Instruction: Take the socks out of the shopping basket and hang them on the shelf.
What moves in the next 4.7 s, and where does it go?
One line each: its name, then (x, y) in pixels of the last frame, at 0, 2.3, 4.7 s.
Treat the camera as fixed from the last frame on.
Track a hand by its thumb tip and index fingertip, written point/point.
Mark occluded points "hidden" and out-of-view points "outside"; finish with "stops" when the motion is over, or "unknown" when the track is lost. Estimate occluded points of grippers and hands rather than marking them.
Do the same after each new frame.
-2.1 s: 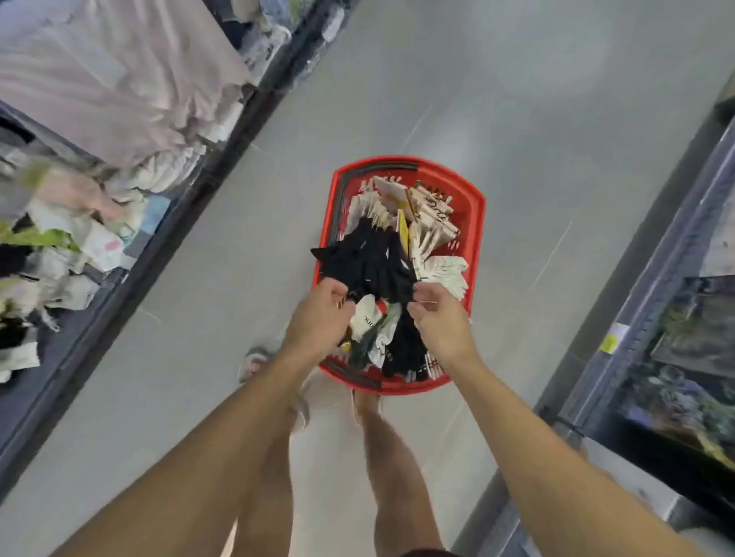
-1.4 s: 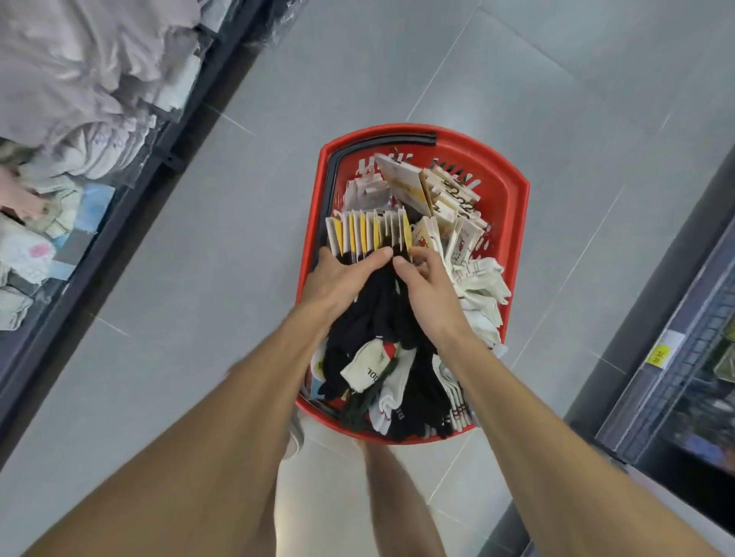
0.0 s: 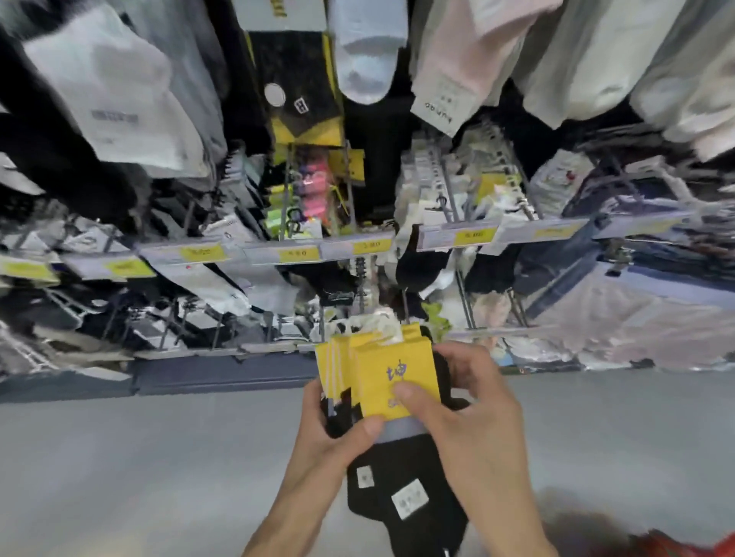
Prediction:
bunch of black socks with yellow labels: (393, 431) (337, 311) (331, 321)
black socks with yellow label: hidden (342, 196) (345, 237)
left hand: (390, 430)/(362, 371) (333, 311)/(328, 282) (316, 299)/(322, 286)
right hand: (389, 389)/(425, 352) (372, 213)/(381, 196) (370, 211)/(374, 188)

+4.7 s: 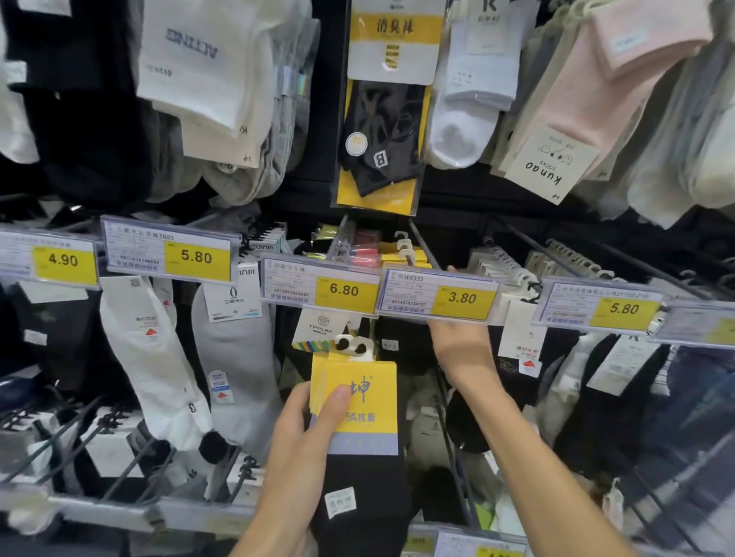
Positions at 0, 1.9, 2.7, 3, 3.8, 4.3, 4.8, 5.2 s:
bunch of black socks with yellow labels: (357, 454) (365, 455) (403, 460) (431, 386) (387, 315) stops
black socks with yellow label: (404, 310) (407, 311) (400, 349) (400, 349) hidden hidden hidden hidden
left hand: (346, 392)/(352, 384) (355, 399)/(363, 389) (395, 413)/(394, 361) (404, 440)/(409, 396) (456, 495)/(463, 489) outside unknown
right hand: (428, 304)/(434, 280) (418, 310)/(420, 295) (419, 417)/(416, 386) (450, 341)/(451, 324) (457, 355)/(450, 312) outside unknown

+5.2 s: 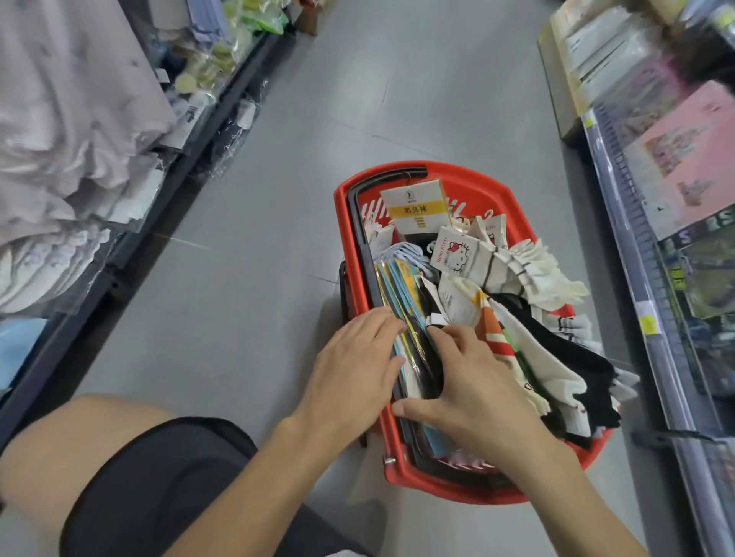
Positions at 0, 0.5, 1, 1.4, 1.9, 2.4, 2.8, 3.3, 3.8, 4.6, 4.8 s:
white socks in blue and orange pack: (416, 327) (425, 307) (418, 250) hidden hidden hidden hidden hidden hidden hidden hidden
dark socks in blue and orange packs: (402, 333) (414, 319) (400, 268) hidden hidden hidden hidden hidden hidden hidden hidden
left hand: (404, 354)/(407, 323) (405, 353)/(408, 323) (446, 322)/(383, 233) unknown
right hand: (391, 402)/(425, 325) (436, 338)/(444, 317) (442, 295)/(436, 291) unknown

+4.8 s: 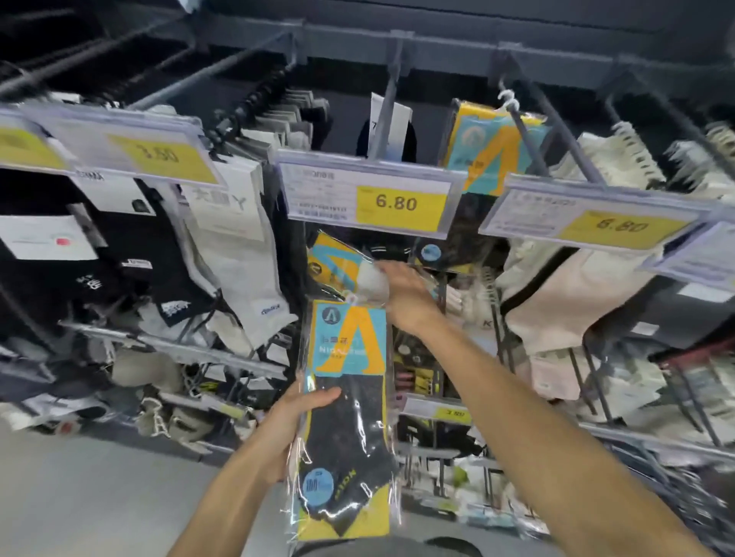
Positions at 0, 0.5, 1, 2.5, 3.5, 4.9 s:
white socks in blue and orange pack: (350, 276) (397, 270) (482, 224) (507, 137) hidden hidden
dark socks in blue and orange packs: (345, 423) (352, 424) (402, 387) (489, 227) hidden hidden
left hand: (345, 402)/(347, 371) (343, 419)/(354, 393) (393, 416)/(400, 368) (420, 360)/(425, 351) outside outside
right hand: (374, 301)/(376, 261) (395, 277)/(393, 260) (497, 247)/(482, 277) (522, 274)/(525, 265) outside outside

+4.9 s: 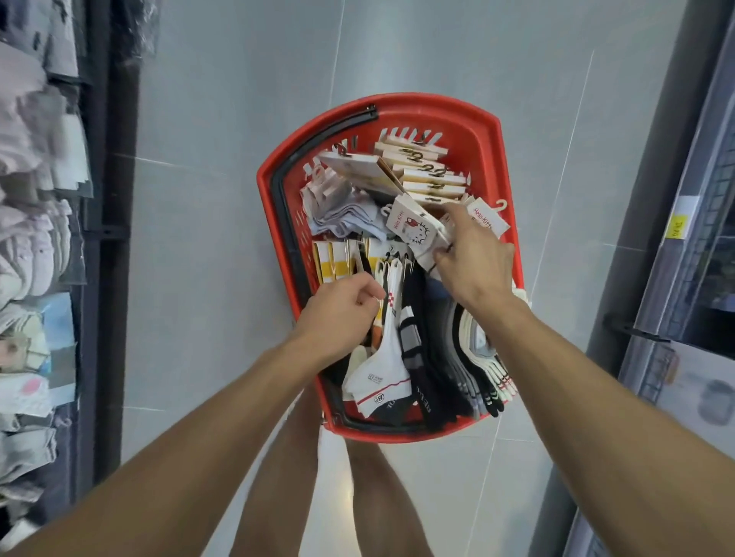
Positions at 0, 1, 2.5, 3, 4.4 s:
bunch of cream Hello Kitty socks: (442, 239) (436, 346) (427, 385) (424, 507) (403, 404)
left hand: (372, 293)/(387, 295) (414, 300)/(428, 288) (392, 336)/(410, 348) (385, 391)/(380, 362) (372, 357)/(379, 342)
right hand: (447, 246)/(444, 209) (447, 312)/(459, 276) (435, 360)/(430, 317) (416, 509)/(410, 445) (409, 391)/(414, 344)

